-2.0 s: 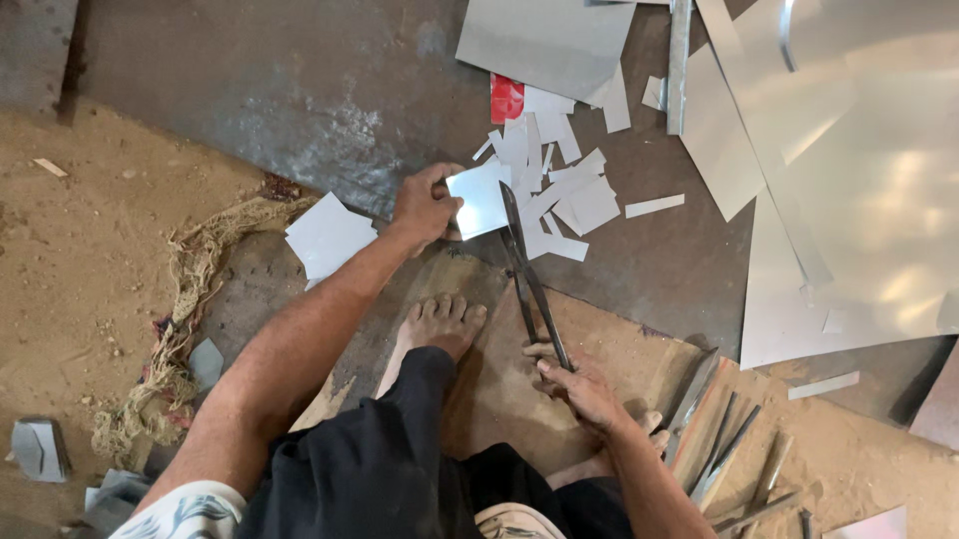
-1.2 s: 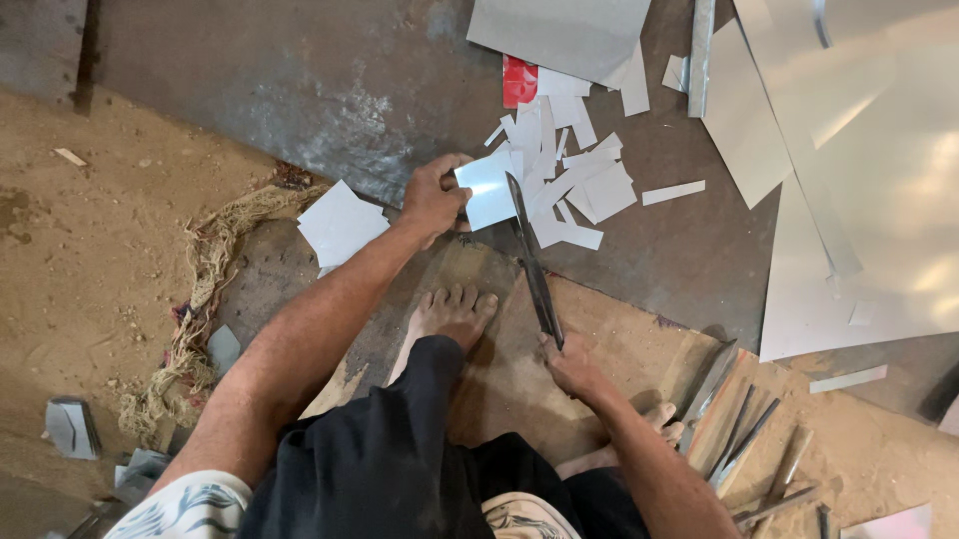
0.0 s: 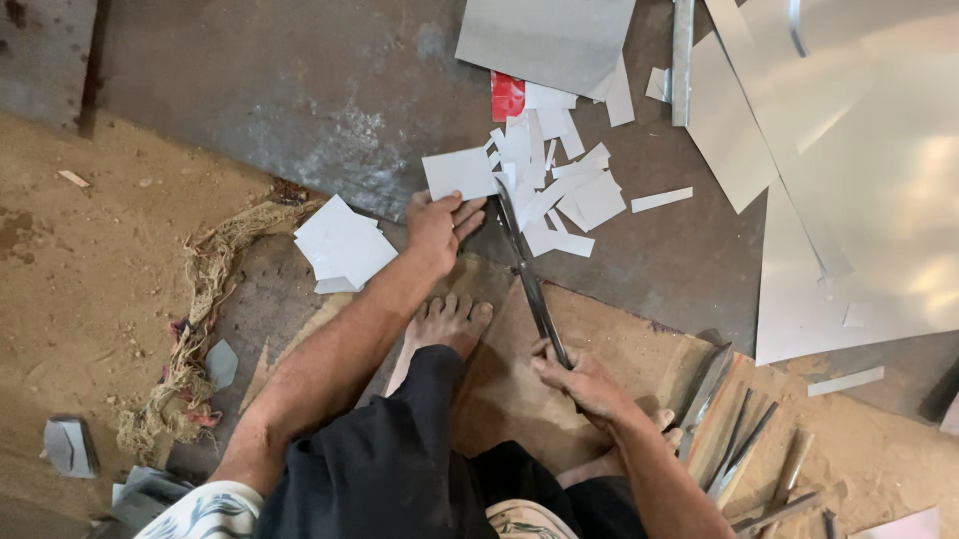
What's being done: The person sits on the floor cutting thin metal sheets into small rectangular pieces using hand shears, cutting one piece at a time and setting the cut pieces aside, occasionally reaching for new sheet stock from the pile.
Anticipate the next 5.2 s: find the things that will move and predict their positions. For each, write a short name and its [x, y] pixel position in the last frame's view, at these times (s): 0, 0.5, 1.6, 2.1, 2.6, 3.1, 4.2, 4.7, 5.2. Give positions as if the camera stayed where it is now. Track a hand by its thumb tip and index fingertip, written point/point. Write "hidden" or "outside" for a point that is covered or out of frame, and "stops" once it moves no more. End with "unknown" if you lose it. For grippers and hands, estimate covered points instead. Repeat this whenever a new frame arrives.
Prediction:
dark metal hand shears: [527, 275] [530, 271] [524, 263] [546, 267] stops
small metal template rectangle: [460, 175] [476, 201] [458, 203] [371, 212] [486, 75] hidden hidden [516, 88] outside
left hand: [458, 194]/[449, 188] [473, 220]/[468, 216] [444, 218]/[439, 202] [365, 212]/[361, 193] [483, 48]/[477, 48] [578, 17]/[568, 14] [575, 20]/[564, 17] [529, 47]/[523, 45] outside
right hand: [537, 359]/[534, 358] [547, 353]/[530, 342] [541, 335]/[555, 326] [653, 168]/[670, 158] outside outside outside outside unknown

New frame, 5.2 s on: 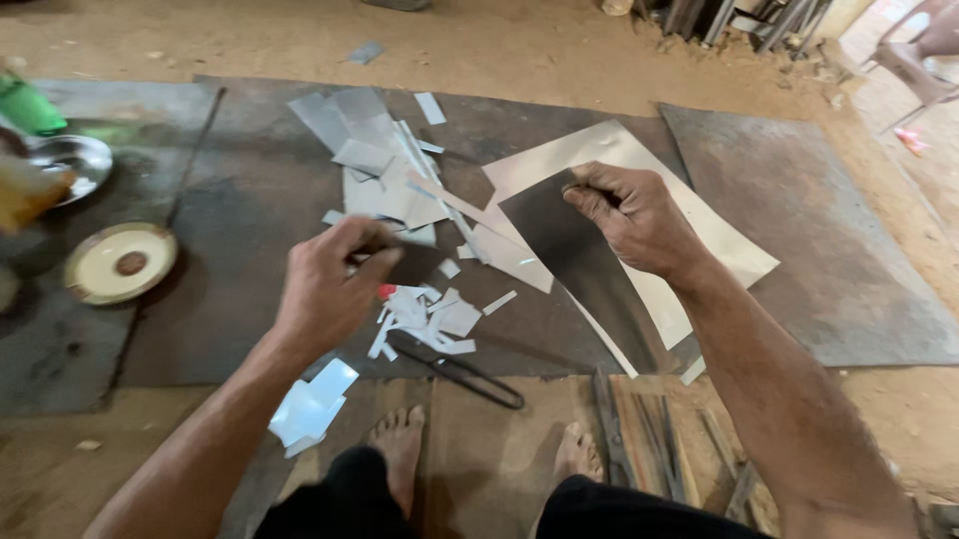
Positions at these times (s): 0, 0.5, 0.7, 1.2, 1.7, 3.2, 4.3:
small metal template rectangle: [393, 244] [455, 288] [444, 298] [397, 274] hidden [391, 341] [382, 345]
long wide metal strip: [592, 269] [533, 412] [501, 436] [454, 320] [424, 258] [454, 277] [463, 283]
left hand: [391, 257]/[390, 242] [447, 299]/[444, 259] [427, 306]/[424, 278] [399, 284]/[403, 266] [344, 309]/[344, 305] [391, 343]/[395, 341] [378, 346]/[375, 345]
right hand: [574, 192]/[571, 189] [479, 298]/[512, 241] [417, 347]/[486, 283] [399, 329]/[439, 263] [472, 378]/[478, 352] [472, 425]/[473, 440] [466, 419]/[476, 432]

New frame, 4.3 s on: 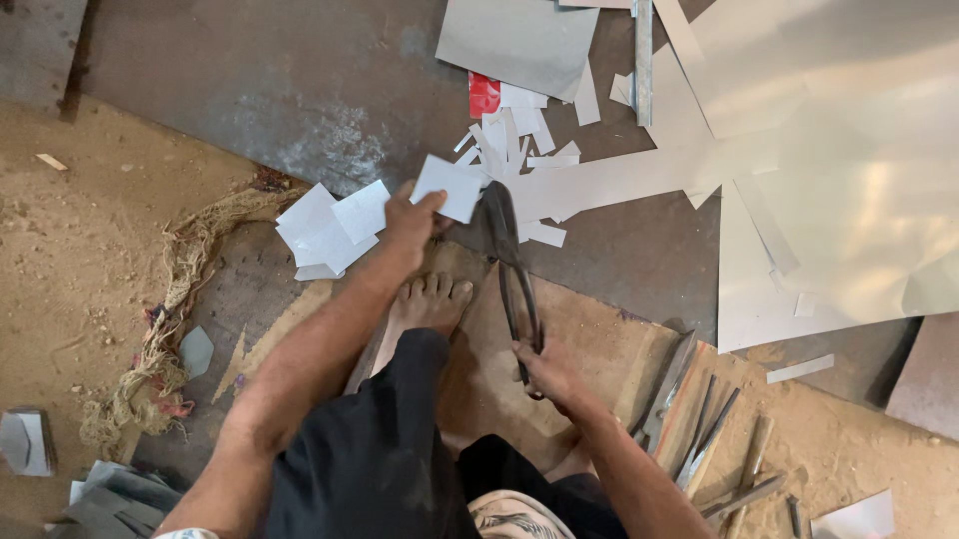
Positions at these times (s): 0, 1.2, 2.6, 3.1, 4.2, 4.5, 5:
dark metal hand shears: [512, 281] [513, 272] [500, 268] [489, 279] stops
small metal template rectangle: [448, 189] [468, 198] [425, 212] [357, 222] [442, 155] [427, 144] [424, 148]
long wide metal strip: [617, 180] [617, 180] [617, 180] [646, 175] [583, 193] [567, 192] [573, 202]
left hand: [443, 191]/[439, 182] [468, 194]/[472, 182] [414, 211]/[423, 201] [348, 209]/[348, 200] [422, 172]/[412, 148] [403, 164]/[400, 148] [421, 170]/[422, 149]
right hand: [515, 339]/[519, 354] [525, 347]/[523, 352] [516, 331]/[529, 323] [534, 217]/[535, 166] [476, 168]/[487, 120] [456, 192]/[468, 122] [454, 201]/[462, 125]

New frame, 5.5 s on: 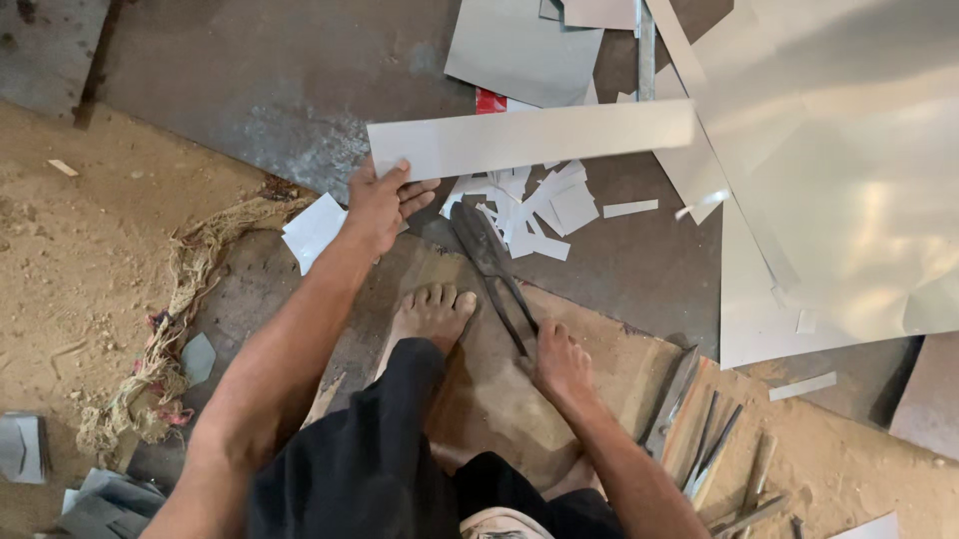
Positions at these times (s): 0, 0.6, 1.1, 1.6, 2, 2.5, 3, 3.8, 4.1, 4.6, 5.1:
dark metal hand shears: [496, 277] [513, 286] [514, 283] [512, 282] [513, 281] [520, 295] [519, 281] [514, 283] [517, 287] [505, 295] [505, 295]
small metal template rectangle: hidden hidden [465, 212] [463, 216] [467, 222] [437, 190] [472, 212] [470, 219] [477, 228] [402, 227] [348, 224]
long wide metal strip: [532, 138] [557, 144] [586, 183] [587, 185] [618, 191] [618, 191] [618, 191] [618, 191] [618, 191] [618, 191] [630, 187]
left hand: [407, 162]/[412, 154] [432, 179]/[434, 172] [465, 222]/[469, 216] [463, 223]/[465, 217] [467, 232]/[472, 226] [437, 192]/[439, 183] [474, 208]/[478, 199] [475, 212]/[478, 204] [477, 224]/[481, 217] [398, 228]/[393, 207] [348, 210]/[340, 207]
right hand: [522, 352]/[547, 329] [528, 373]/[520, 364] [531, 373]/[521, 363] [517, 354]/[518, 361] [521, 356]/[517, 350] [530, 355]/[531, 376] [536, 356]/[518, 360] [520, 357]/[519, 359] [520, 356]/[517, 355] [522, 324]/[543, 318] [546, 202]/[546, 177]

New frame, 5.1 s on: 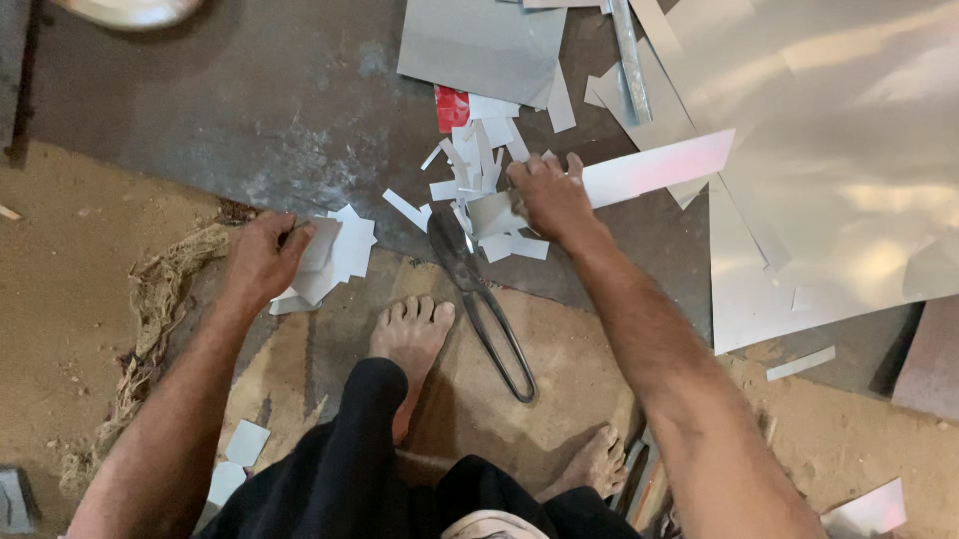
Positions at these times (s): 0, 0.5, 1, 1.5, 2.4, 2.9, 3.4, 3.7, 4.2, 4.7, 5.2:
dark metal hand shears: [477, 299] [477, 299] [477, 299] [477, 299] [471, 296] [463, 292] [464, 286] [471, 291] [470, 290] [481, 291] [482, 280]
small metal template rectangle: [312, 244] [432, 208] [400, 196] [407, 195] [401, 211] [399, 218] [403, 216] [404, 217] [407, 219] [411, 213] [409, 200]
long wide metal strip: [602, 183] [545, 239] [527, 257] [529, 261] [480, 123] [499, 174] [508, 176] [510, 177] [517, 177] [581, 180] [581, 180]
small cut metal rectangle: [319, 258] [279, 271] [279, 271] [279, 271] [279, 271] [279, 271] [279, 271] hidden hidden hidden hidden
left hand: [309, 230]/[302, 227] [404, 219]/[399, 190] [381, 217]/[371, 193] [380, 215]/[377, 203] [379, 170]/[380, 162] [400, 226]/[403, 218] [404, 226]/[409, 219] [408, 223]/[412, 216] [412, 224]/[417, 219] [413, 222]/[406, 212] [411, 200]/[415, 186]
right hand: [518, 203]/[515, 176] [485, 192]/[477, 168] [427, 251]/[447, 187] [425, 249]/[443, 188] [509, 374]/[523, 366] [499, 391]/[486, 370] [493, 384]/[485, 363] [491, 362]/[490, 364] [491, 368]/[487, 344] [494, 354]/[503, 362] [506, 364]/[501, 373]

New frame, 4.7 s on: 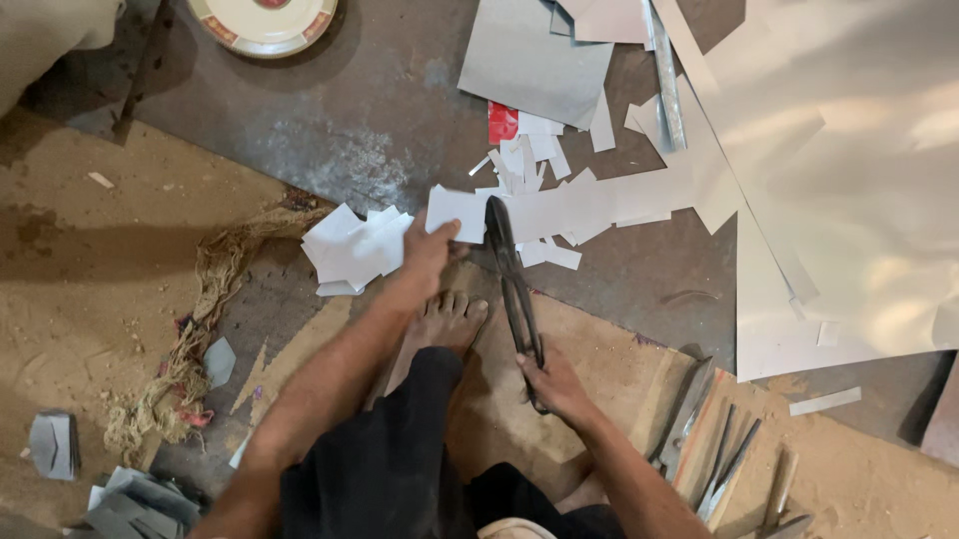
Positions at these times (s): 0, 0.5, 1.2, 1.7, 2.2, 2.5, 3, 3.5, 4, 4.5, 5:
dark metal hand shears: [514, 292] [517, 281] [518, 288] [534, 296] [578, 317] [574, 305] [586, 400] stops
small metal template rectangle: [456, 214] [455, 202] [475, 216] [498, 219] [565, 216] [362, 109] outside [381, 249] [379, 222] [466, 209] [678, 350]
long wide metal strip: [602, 202] [602, 202] [602, 202] [602, 202] [602, 202] [602, 202] [602, 202] [633, 201] [612, 206] [854, 439] [684, 385]
left hand: [457, 223]/[451, 213] [457, 202]/[462, 190] [476, 217]/[482, 207] [504, 225]/[508, 210] [568, 256]/[557, 230] [374, 67]/[364, 71] outside [386, 234]/[375, 215] [382, 203]/[380, 196] [452, 206]/[449, 182] [666, 343]/[661, 306]
right hand: [522, 354]/[529, 363] [534, 362]/[527, 373] [525, 359]/[527, 367] [543, 376]/[542, 362] [572, 385]/[564, 375] [564, 375]/[563, 377] [627, 435]/[629, 431] [587, 239]/[588, 193] [619, 199]/[599, 168] [890, 418]/[893, 388] [746, 416]/[750, 385]

